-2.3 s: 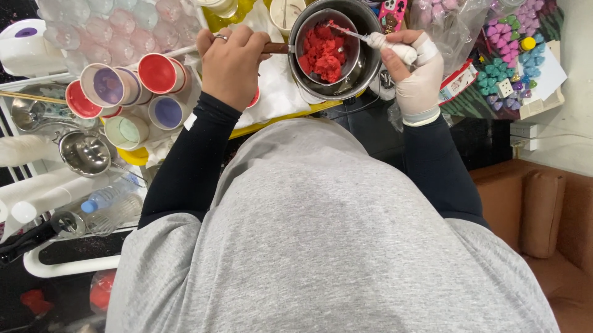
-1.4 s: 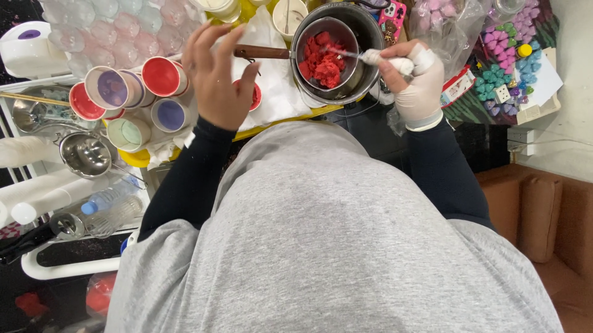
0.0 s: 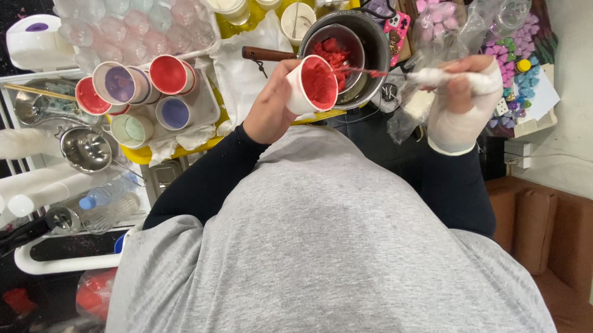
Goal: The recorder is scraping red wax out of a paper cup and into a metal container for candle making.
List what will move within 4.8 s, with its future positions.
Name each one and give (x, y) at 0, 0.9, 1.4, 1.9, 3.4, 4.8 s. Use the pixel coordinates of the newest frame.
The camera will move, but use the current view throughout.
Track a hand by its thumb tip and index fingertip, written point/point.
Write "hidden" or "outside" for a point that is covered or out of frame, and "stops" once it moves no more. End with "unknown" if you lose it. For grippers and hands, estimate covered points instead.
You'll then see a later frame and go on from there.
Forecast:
white paper cup with red wax: (311, 85) (308, 65) (311, 71) (308, 60) (328, 56) (329, 51)
metal spatula with white-wrapped handle: (419, 77) (367, 82) (379, 56) (359, 53) (359, 79) (381, 77)
left hand: (290, 78)/(306, 66) (288, 31)/(311, 37) (306, 34)/(315, 45) (301, 25)/(315, 37) (324, 39)/(322, 35) (321, 21)/(324, 23)
right hand: (471, 77)/(453, 69) (377, 90)/(362, 76) (384, 67)/(367, 55) (368, 64)/(360, 52) (360, 84)/(353, 74) (391, 90)/(376, 83)

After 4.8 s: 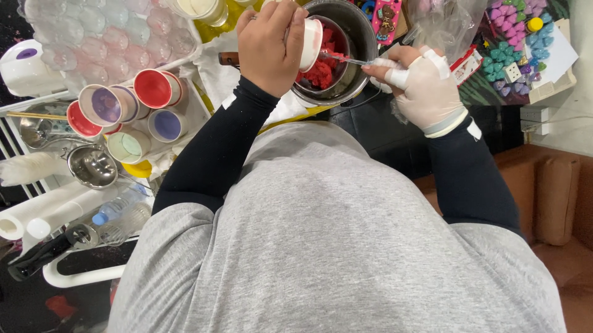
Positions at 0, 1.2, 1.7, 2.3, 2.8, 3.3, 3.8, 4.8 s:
white paper cup with red wax: (309, 44) (309, 45) (307, 44) (300, 45) (293, 42) (302, 39) (300, 52) (295, 63)
metal spatula with white-wrapped handle: (372, 64) (389, 49) (382, 45) (380, 58) (375, 53) (373, 57) (350, 49) (343, 77)
left hand: (298, 13)/(302, 15) (295, 13)/(301, 17) (292, 15)/(299, 16) (280, 17)/(292, 18) (267, 17)/(288, 14) (273, 6)/(300, 6) (269, 21)/(297, 23) (258, 44)/(287, 34)
right hand: (385, 76)/(367, 70) (410, 57)/(390, 57) (397, 57)/(382, 51) (392, 52)/(387, 55) (388, 52)/(380, 49) (379, 73)/(380, 53) (365, 74)/(350, 49) (356, 91)/(344, 78)

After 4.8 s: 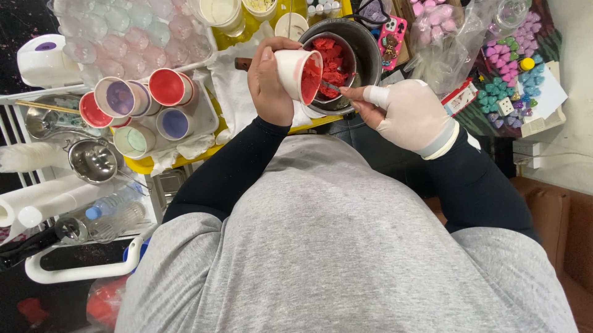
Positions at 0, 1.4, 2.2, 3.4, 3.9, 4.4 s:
white paper cup with red wax: (299, 75) (313, 61) (321, 61) (314, 73) (309, 70) (316, 70)
metal spatula with white-wrapped handle: (344, 92) (365, 80) (381, 95) (368, 69) (349, 90) (370, 79)
left hand: (266, 55)/(293, 47) (288, 42)/(306, 26) (309, 38)/(314, 26) (292, 42)/(314, 48) (282, 37)/(308, 42) (291, 36)/(316, 44)
right hand: (355, 105)/(345, 92) (370, 89)/(364, 71) (387, 104)/(381, 92) (389, 84)/(367, 67) (366, 114)/(349, 95) (378, 86)/(374, 60)

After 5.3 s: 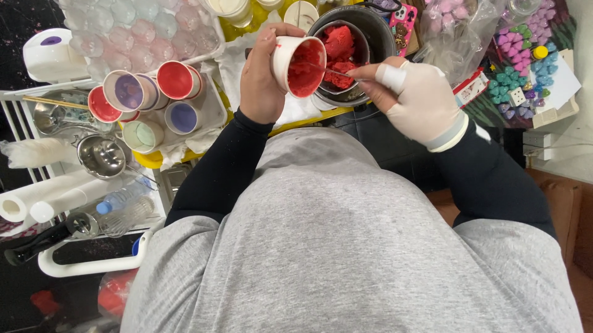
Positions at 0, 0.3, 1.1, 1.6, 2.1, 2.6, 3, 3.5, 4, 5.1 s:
white paper cup with red wax: (299, 66) (300, 69) (300, 71) (304, 78) (307, 82) (303, 77) (316, 55) (327, 48) (334, 55) (325, 52)
metal spatula with white-wrapped handle: (352, 77) (353, 76) (346, 62) (345, 74) (346, 82) (338, 88) (348, 80) (352, 82) (357, 93) (385, 75)
left hand: (266, 34)/(298, 32) (269, 39)/(297, 37) (272, 45)/(300, 37) (277, 45)/(303, 51) (277, 53)/(302, 54) (274, 53)/(297, 52) (286, 35)/(309, 30) (300, 35)/(324, 25) (311, 48)/(327, 36) (307, 23)/(320, 20)
right hand: (362, 85)/(356, 74) (359, 83)/(350, 73) (373, 73)/(344, 58) (364, 91)/(348, 70) (362, 95)/(351, 83) (355, 101)/(344, 89) (361, 93)/(350, 82) (364, 90)/(351, 86) (365, 93)/(348, 90) (394, 92)/(391, 80)

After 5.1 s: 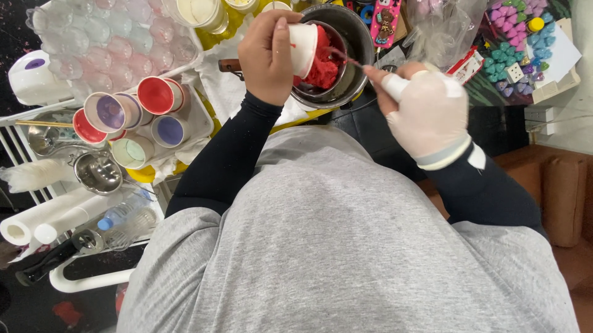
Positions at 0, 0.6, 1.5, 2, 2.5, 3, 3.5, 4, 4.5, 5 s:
white paper cup with red wax: (302, 50) (271, 60) (283, 95) (285, 105) (296, 115) (296, 107) (296, 100) (295, 102) (304, 106) (286, 100)
metal spatula with white-wrapped handle: (364, 68) (382, 66) (311, 118) (333, 113) (322, 122) (333, 94) (312, 122) (313, 94) (314, 63) (331, 75)
left hand: (280, 22)/(294, 17) (235, 49)/(255, 35) (261, 68)/(299, 82) (268, 74)/(298, 83) (284, 80)/(305, 94) (280, 78)/(300, 89) (276, 70)/(300, 78) (285, 77)/(305, 80) (278, 82)/(302, 87) (254, 77)/(285, 71)
right hand: (374, 84)/(370, 72) (390, 76)/(383, 67) (321, 132)/(323, 120) (340, 142)/(352, 120) (327, 140)/(340, 127) (317, 95)/(332, 88) (321, 156)/(329, 142) (310, 131)/(298, 124) (304, 48)/(316, 54) (344, 46)/(354, 49)

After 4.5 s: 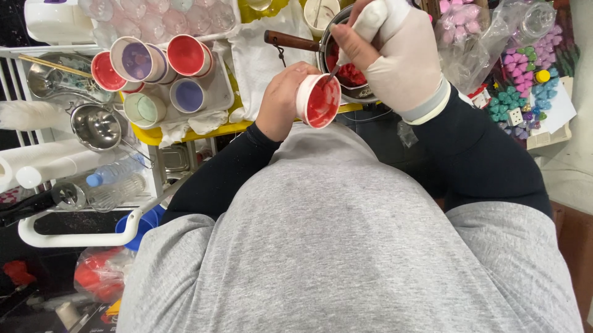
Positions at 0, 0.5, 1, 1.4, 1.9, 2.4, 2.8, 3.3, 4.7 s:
white paper cup with red wax: (318, 100) (303, 89) (306, 86) (310, 91) (290, 82) (307, 81) (303, 81) (303, 87) (307, 78)
metal spatula with white-wrapped handle: (346, 54) (356, 71) (356, 108) (367, 83) (344, 69) (361, 68) (354, 109) (314, 129) (341, 126)
left hand: (297, 70)/(319, 81) (276, 59)/(308, 60) (276, 61)/(309, 48) (283, 58)/(305, 61) (255, 61)/(276, 56) (270, 56)/(300, 40) (275, 57)/(304, 43) (284, 54)/(312, 52) (278, 48)/(305, 48)
right hand: (340, 36)/(348, 45) (376, 44)/(384, 50) (343, 140)/(369, 125) (346, 81)/(361, 80) (362, 41)/(372, 47) (387, 36)/(397, 40) (350, 137)/(376, 121) (327, 161)/(328, 154) (364, 155)/(368, 154)

